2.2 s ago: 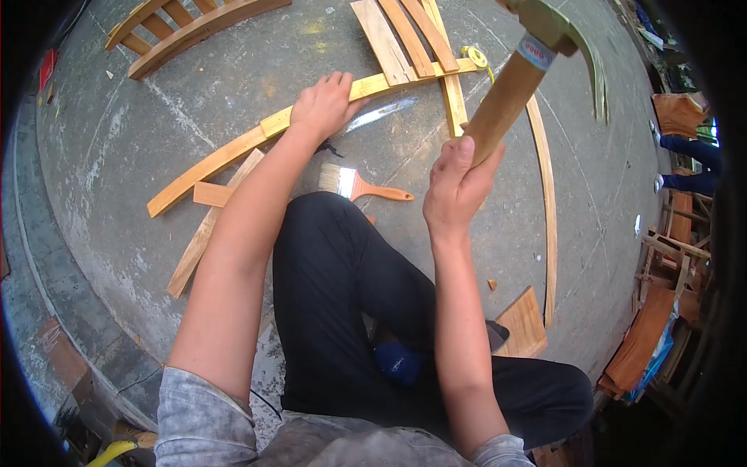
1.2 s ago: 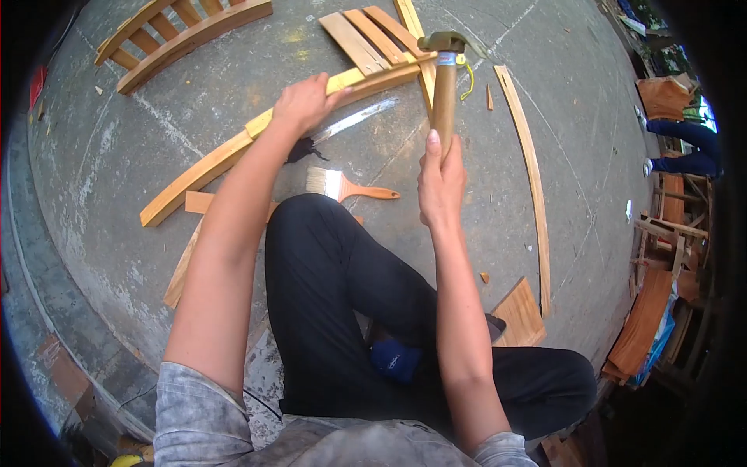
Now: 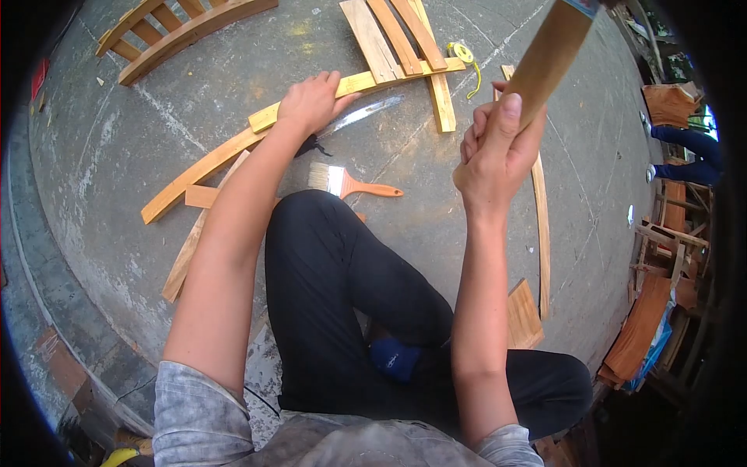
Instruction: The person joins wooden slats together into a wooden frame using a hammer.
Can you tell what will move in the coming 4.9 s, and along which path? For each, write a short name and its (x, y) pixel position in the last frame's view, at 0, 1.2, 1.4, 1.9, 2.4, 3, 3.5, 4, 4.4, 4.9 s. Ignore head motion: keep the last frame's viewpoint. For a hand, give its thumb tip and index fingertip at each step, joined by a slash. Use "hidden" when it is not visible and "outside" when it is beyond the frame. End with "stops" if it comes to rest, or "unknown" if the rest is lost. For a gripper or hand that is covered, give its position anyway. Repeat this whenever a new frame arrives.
claw hammer with wooden handle: (546, 56) (426, 88) (415, 97) (403, 110) (421, 92) (438, 86) (415, 94) (422, 98) (401, 104) (403, 105)
right hand: (508, 95)/(489, 90) (421, 129)/(427, 133) (412, 136)/(419, 138) (402, 149)/(411, 150) (421, 142)/(431, 132) (426, 130)/(424, 134) (414, 134)/(423, 135) (422, 137)/(431, 141) (410, 138)/(423, 138) (406, 145)/(419, 144)

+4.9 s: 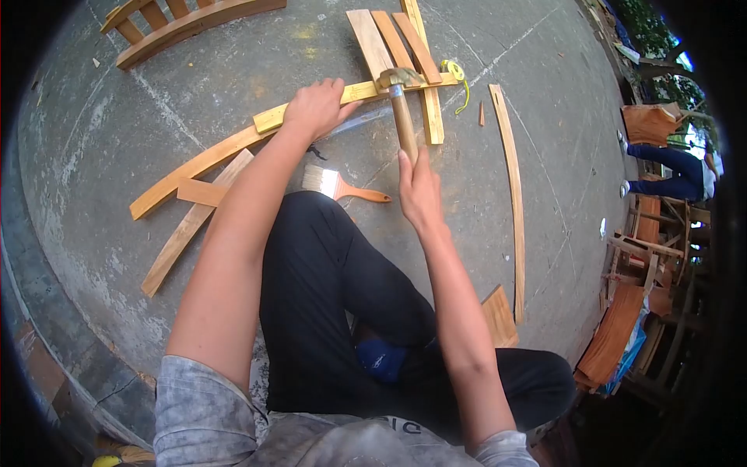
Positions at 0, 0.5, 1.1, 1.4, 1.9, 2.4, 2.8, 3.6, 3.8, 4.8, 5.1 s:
claw hammer with wooden handle: (403, 117) (401, 111) (438, 102) (534, 68) (537, 79) (500, 84) (493, 149) (530, 83) (528, 87) (415, 92) (462, 76)
curved wooden rail with three slats: (356, 92) (357, 92) (359, 93) (359, 90) (359, 91) (360, 90) (355, 83) (331, 99) stops
left hand: (358, 102)/(332, 93) (358, 101)/(334, 92) (360, 103)/(336, 92) (359, 100)/(335, 92) (359, 102)/(335, 92) (360, 101)/(335, 91) (361, 94)/(327, 87) (331, 112)/(305, 103) stops
right hand: (404, 154)/(414, 154) (408, 140)/(418, 143) (435, 129)/(440, 137) (517, 90)/(501, 98) (526, 95)/(508, 105) (491, 103)/(478, 114) (478, 164)/(474, 175) (510, 108)/(496, 110) (504, 110)/(494, 112) (414, 132)/(423, 134) (435, 120)/(440, 120)

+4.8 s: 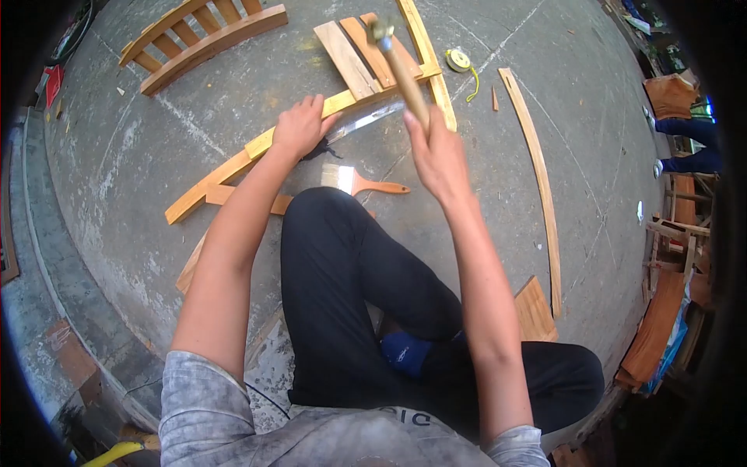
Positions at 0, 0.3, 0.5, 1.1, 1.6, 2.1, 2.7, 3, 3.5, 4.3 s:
claw hammer with wooden handle: (404, 79) (430, 53) (415, 94) (399, 91) (392, 111) (424, 68) (474, 65) (482, 59) (418, 74) (481, 140)
right hand: (407, 117)/(421, 119) (410, 98)/(422, 98) (409, 127)/(419, 137) (398, 134)/(412, 137) (403, 138)/(418, 133) (408, 114)/(421, 113) (446, 100)/(455, 100) (466, 95)/(464, 104) (415, 111)/(427, 126) (467, 168)/(482, 164)

